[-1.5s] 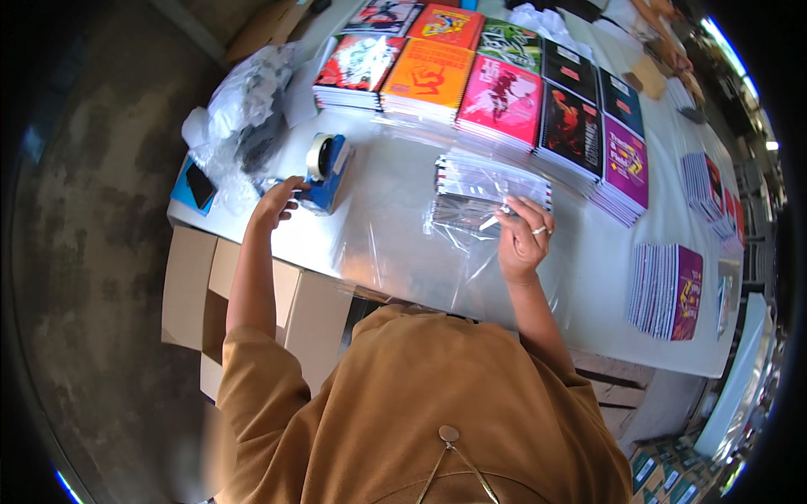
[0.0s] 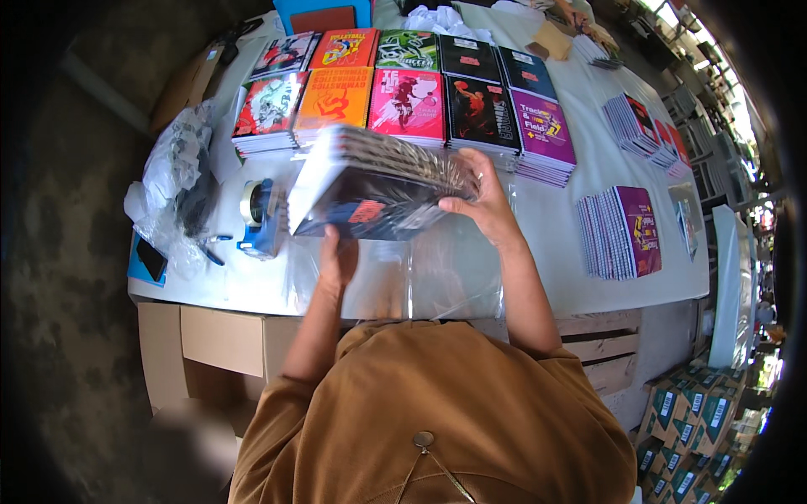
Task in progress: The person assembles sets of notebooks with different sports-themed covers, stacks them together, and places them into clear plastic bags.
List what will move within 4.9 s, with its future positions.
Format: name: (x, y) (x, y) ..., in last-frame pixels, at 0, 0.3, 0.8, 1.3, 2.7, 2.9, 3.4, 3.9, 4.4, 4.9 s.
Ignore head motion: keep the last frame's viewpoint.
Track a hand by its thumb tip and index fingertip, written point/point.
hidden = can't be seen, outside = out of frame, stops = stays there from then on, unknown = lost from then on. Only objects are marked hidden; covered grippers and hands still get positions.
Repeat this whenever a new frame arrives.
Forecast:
plastic-wrapped notebook set with purple cover: (378, 186) (380, 202) (383, 190) (391, 187) (385, 193) (389, 191) (386, 189) (383, 184) (385, 190) (426, 258)
left hand: (348, 228)/(357, 208) (368, 196)/(347, 185) (329, 206)/(311, 168) (384, 213)/(373, 185) (374, 223)/(390, 211) (272, 199)/(266, 180) (251, 227)/(256, 242) (221, 237)/(227, 245) (381, 216)/(380, 247) (387, 228)/(391, 241)
right hand: (434, 207)/(454, 151) (403, 183)/(411, 171) (368, 271)/(360, 231) (422, 187)/(451, 153) (398, 215)/(393, 203) (403, 214)/(398, 213) (407, 207)/(400, 207) (403, 206)/(399, 207) (401, 215)/(381, 190) (446, 302)/(428, 283)

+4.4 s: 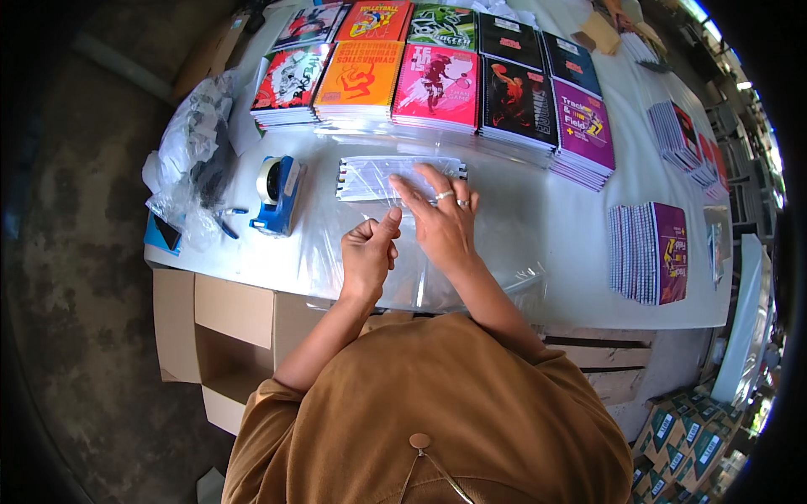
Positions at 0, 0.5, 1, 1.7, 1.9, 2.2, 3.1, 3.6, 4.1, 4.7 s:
plastic-wrapped notebook set with purple cover: (398, 180) (441, 255) (689, 243) (682, 249) stops
purple track and field notebook: (584, 123) (584, 123) (584, 123) (584, 123) (584, 123) (584, 123) (581, 125) (586, 130) (515, 155) (459, 229)
black basketball notebook: (518, 101) (518, 101) (518, 101) (518, 101) (518, 101) (518, 101) (518, 101) (519, 103) (430, 89) (415, 228)
left hand: (394, 207)/(391, 240) (402, 217)/(407, 228) (680, 231)/(651, 196) (377, 202)/(353, 178) (352, 236)/(325, 207) (359, 243)/(331, 213) (495, 146)/(499, 109) (512, 137)/(512, 120) (409, 182)/(413, 169) (418, 175)/(423, 143)
right hand: (416, 207)/(394, 180) (455, 304)/(437, 284) (675, 304)/(688, 285) (608, 297)/(634, 293) (481, 265)/(494, 242) (495, 256)/(520, 240) (566, 119)/(585, 118) (578, 122)/(588, 126) (550, 172)/(540, 154) (445, 221)/(440, 215)

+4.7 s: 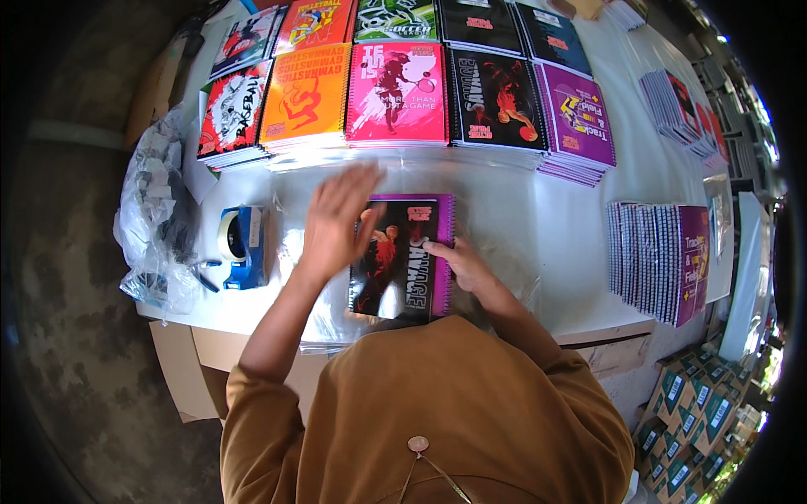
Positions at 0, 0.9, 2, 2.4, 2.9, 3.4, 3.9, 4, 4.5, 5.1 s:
purple track and field notebook: (443, 252) (389, 198) (383, 194) hidden hidden hidden hidden hidden hidden hidden
black basketball notebook: (395, 258) (356, 272) (349, 282) hidden hidden hidden hidden hidden hidden hidden
pink tennis notebook: (396, 92) (407, 261) (438, 218) (437, 221) hidden hidden hidden hidden (429, 200) (441, 271)
orange gymnastics notebook: (306, 93) (306, 93) (389, 271) (430, 250) (405, 146) (397, 130) (373, 183) (364, 197) hidden hidden
red baseball notebook: (236, 111) (236, 111) (230, 108) (331, 189) (406, 244) (406, 243) (403, 246) (401, 248) (417, 235) (437, 221)
white and navy karate notebook: (247, 40) (247, 40) (247, 40) (247, 40) (260, 32) outside (292, 13) outside (389, 260) (373, 258)
orange volleyball notebook: (315, 21) (315, 21) (315, 21) (315, 21) (315, 21) (315, 21) (305, 9) outside (307, 80) (328, 246)
left hand: (387, 213)/(387, 177) (368, 189)/(379, 176) (248, 154)/(243, 119) (355, 254)/(355, 220) (272, 71)/(260, 57) (249, 0)/(221, 8) (295, 30)/(274, 33) (284, 15)/(269, 18) (349, 274)/(334, 264) (412, 262)/(421, 246)
right hand: (427, 246)/(421, 237) (437, 236)/(420, 233) (420, 251)/(415, 235) (440, 226)/(418, 230) (421, 261)/(419, 235) (421, 267)/(418, 254) (418, 256)/(418, 234) (419, 250)/(419, 229) (426, 237)/(426, 225) (434, 235)/(425, 227)

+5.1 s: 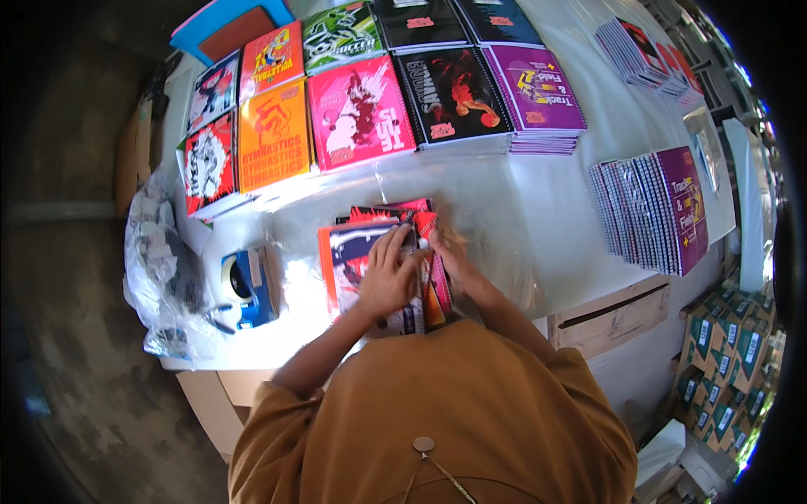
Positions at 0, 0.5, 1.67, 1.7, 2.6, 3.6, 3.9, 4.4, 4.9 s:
pink tennis notebook: (439, 271) hidden hidden hidden hidden hidden hidden (438, 217) hidden
orange volleyball notebook: (327, 267) (334, 273) (337, 259) (336, 261) (333, 263) (341, 249) (337, 272) hidden hidden
green soccer notebook: (340, 35) (337, 31) (388, 268) (388, 268) (387, 324) (398, 321) (401, 321) hidden hidden
black jiu-jitsu notebook: (420, 21) (420, 21) (420, 21) (420, 21) (376, 257) (380, 262) (386, 275) hidden hidden
dark blue spiral notebook: (499, 20) (499, 20) (499, 20) (499, 20) (499, 20) outside (385, 100) (377, 267) (404, 339)
left hand: (409, 268)/(414, 251) (348, 60)/(349, 35) (425, 73)/(424, 44) (428, 59)/(427, 28) (384, 331)/(376, 349) outside (303, 196)/(306, 177) (362, 288)/(316, 260) (386, 354)/(342, 280)
right hand: (427, 238)/(417, 232) (416, 264)/(417, 245) (412, 257)/(413, 238) (411, 258)/(411, 238) (429, 255)/(419, 227) (416, 273)/(421, 224) (421, 255)/(421, 226) (412, 273)/(418, 228) (428, 343)/(434, 262)

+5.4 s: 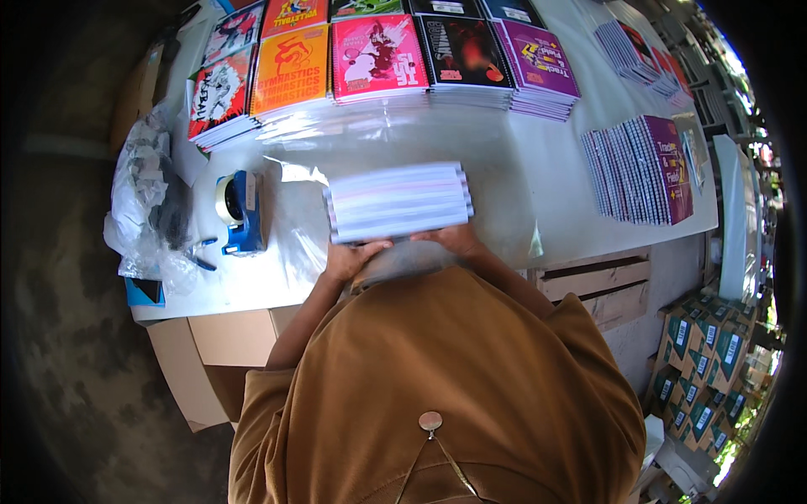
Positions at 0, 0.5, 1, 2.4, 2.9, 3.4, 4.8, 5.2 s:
dark blue spiral notebook: (401, 237) (386, 191) stops
left hand: (389, 245)/(377, 224) (361, 203)/(355, 230) (343, 195)/(317, 206) (291, 190)/(273, 190) (319, 180)/(300, 181) (357, 198)/(354, 205) (362, 87)/(361, 91) (382, 187)/(371, 156)
right hand: (414, 236)/(429, 190) (407, 198)/(413, 212) (418, 199)/(444, 200) (498, 154)/(493, 156) (499, 157)/(494, 156) (435, 186)/(442, 190) (385, 209)/(396, 212) (393, 203)/(399, 209)

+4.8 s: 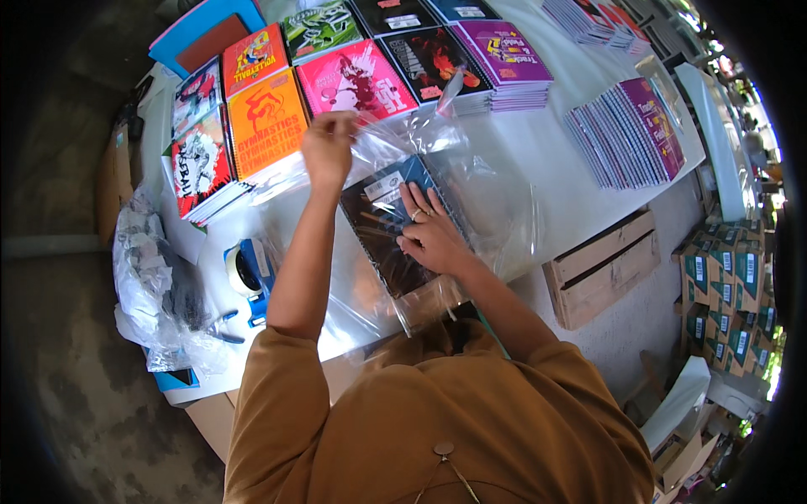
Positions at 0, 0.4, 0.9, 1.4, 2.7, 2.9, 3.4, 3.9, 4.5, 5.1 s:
dark blue spiral notebook: (401, 224) (402, 226) (402, 217) (404, 213) (400, 210) (406, 226) (411, 218) (408, 222) (416, 232) (417, 238)
left hand: (348, 125)/(347, 129) (393, 221)/(374, 192) (446, 290)/(417, 262) (250, 294)/(256, 296) (361, 202)/(343, 209) (348, 221)/(338, 210) (283, 216)/(261, 181) (348, 243)/(309, 207) (427, 244)/(390, 184) (407, 199)/(405, 179)
right hand: (401, 242)/(412, 242) (410, 235)/(415, 239) (404, 243)/(412, 243) (412, 238)/(382, 206) (432, 181)/(436, 176) (429, 203)/(427, 173) (434, 226)/(448, 145) (418, 194)/(448, 137) (419, 242)/(413, 202) (421, 229)/(408, 210)

